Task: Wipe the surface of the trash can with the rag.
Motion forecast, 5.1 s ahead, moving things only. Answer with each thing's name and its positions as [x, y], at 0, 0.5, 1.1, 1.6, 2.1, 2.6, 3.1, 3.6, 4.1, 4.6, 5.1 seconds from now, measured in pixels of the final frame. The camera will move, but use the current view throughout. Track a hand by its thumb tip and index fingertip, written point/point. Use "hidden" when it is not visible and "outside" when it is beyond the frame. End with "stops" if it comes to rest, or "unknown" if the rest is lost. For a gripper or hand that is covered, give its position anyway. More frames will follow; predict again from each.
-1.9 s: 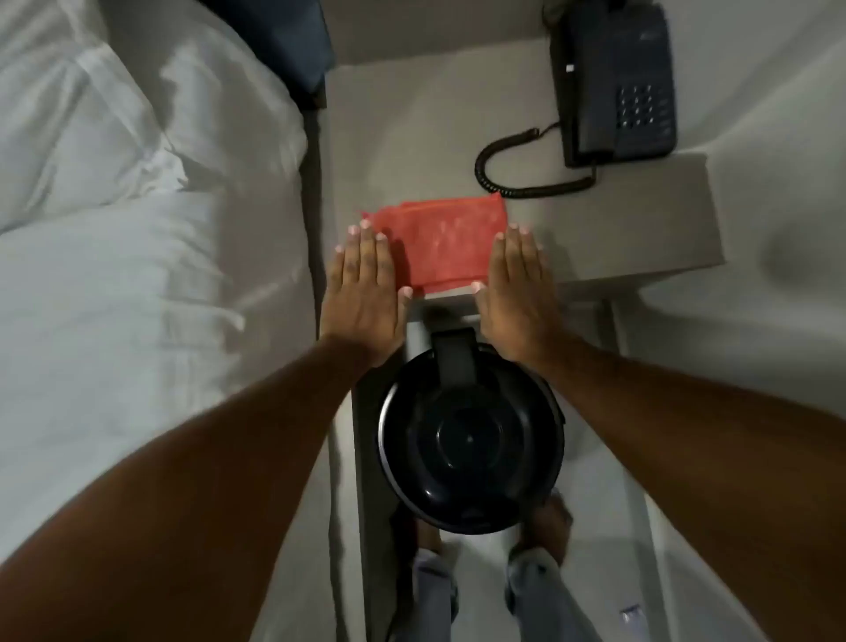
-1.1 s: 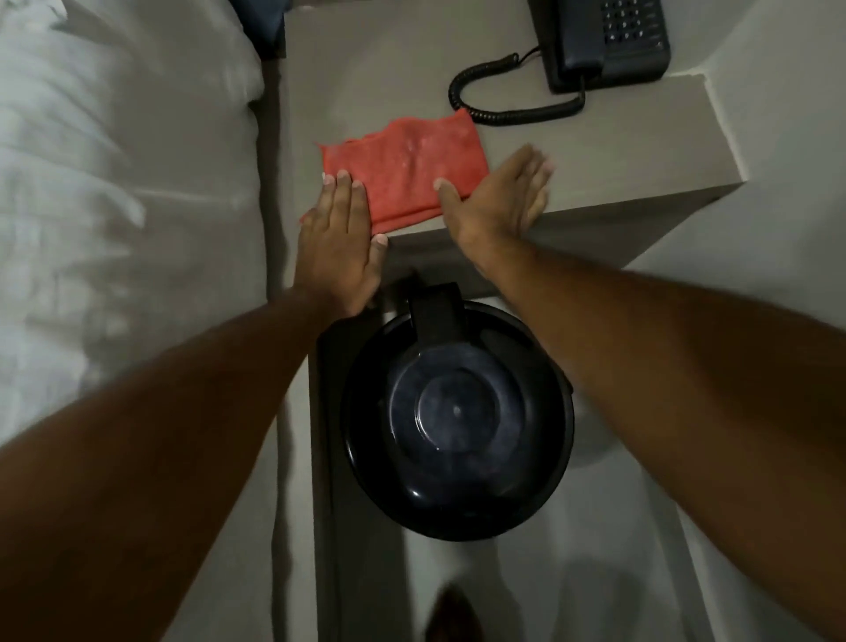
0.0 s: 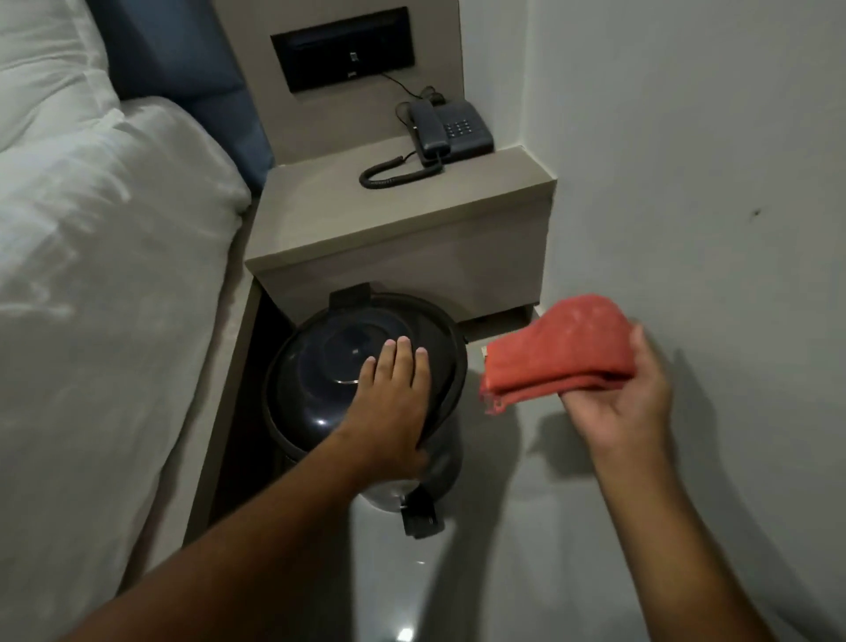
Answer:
red rag: [562, 349] [552, 418] [472, 400] [464, 389] [478, 435] [473, 430] [484, 449] [469, 413] [469, 387] [475, 368] [455, 399]
black pedal trash can: [370, 404] [397, 416] [371, 417] [397, 415] [387, 411] [383, 406] [390, 406] [382, 391] [387, 378] [399, 381] [385, 387]
left hand: [434, 452]/[422, 347] [401, 343]/[364, 315] [364, 354]/[325, 298] [386, 365]/[356, 297] [380, 357]/[354, 293] [377, 349]/[349, 288] [382, 347]/[358, 285] [392, 318]/[376, 299] [391, 341]/[351, 277] [384, 377]/[375, 276] [371, 319]/[338, 299]
right hand: [622, 325]/[604, 311] [566, 393]/[546, 388] [446, 347]/[437, 371] [442, 343]/[434, 361] [470, 373]/[460, 400] [471, 377]/[464, 395] [484, 393]/[472, 412] [431, 400]/[464, 372] [431, 357]/[457, 333] [440, 331]/[447, 326] [411, 403]/[444, 364]

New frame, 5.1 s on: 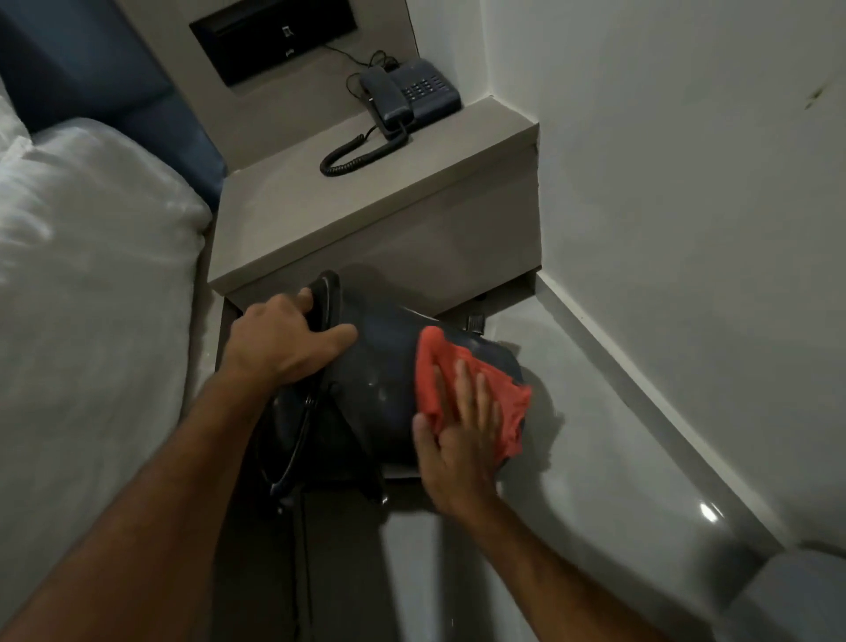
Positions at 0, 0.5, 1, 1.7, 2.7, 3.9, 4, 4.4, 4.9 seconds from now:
red rag: [468, 394] [476, 326] [450, 469] [433, 454] [491, 327] [449, 346] [447, 394] [474, 352] [507, 420]
black pedal trash can: [390, 390] [406, 388] [398, 385] [410, 377] [399, 366] [395, 397] [388, 391] [405, 393] [394, 393]
left hand: [355, 321]/[316, 305] [374, 331]/[335, 288] [360, 319]/[318, 295] [385, 312]/[340, 307] [381, 346]/[326, 272] [409, 309]/[348, 314] [397, 309]/[340, 312] [417, 328]/[369, 286] [408, 328]/[363, 302]
right hand: [420, 407]/[449, 355] [444, 294]/[456, 317] [404, 509]/[419, 449] [472, 411]/[429, 404] [445, 300]/[467, 308] [420, 372]/[434, 317] [426, 428]/[431, 372] [439, 356]/[460, 310] [472, 410]/[499, 386]

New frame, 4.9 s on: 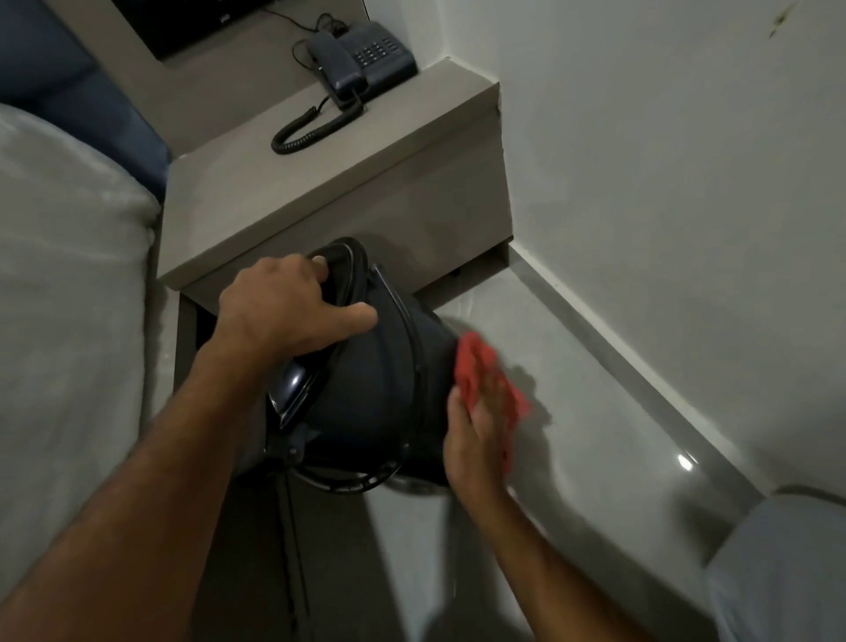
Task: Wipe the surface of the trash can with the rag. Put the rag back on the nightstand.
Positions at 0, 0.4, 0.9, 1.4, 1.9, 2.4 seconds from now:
red rag: [486, 394] [482, 359] [487, 353] [419, 265] [286, 227] [84, 41]
black pedal trash can: [368, 377] [389, 393] [384, 379] [350, 336] [261, 279] [261, 279]
left hand: [374, 308]/[326, 285] [375, 339]/[319, 307] [423, 375]/[372, 342] [409, 427]/[379, 368] [227, 270]/[271, 309] [7, 52]/[22, 77]
right hand: [450, 387]/[477, 361] [467, 322]/[461, 344] [481, 321]/[455, 336] [396, 243]/[397, 242] [301, 124]/[271, 187] outside

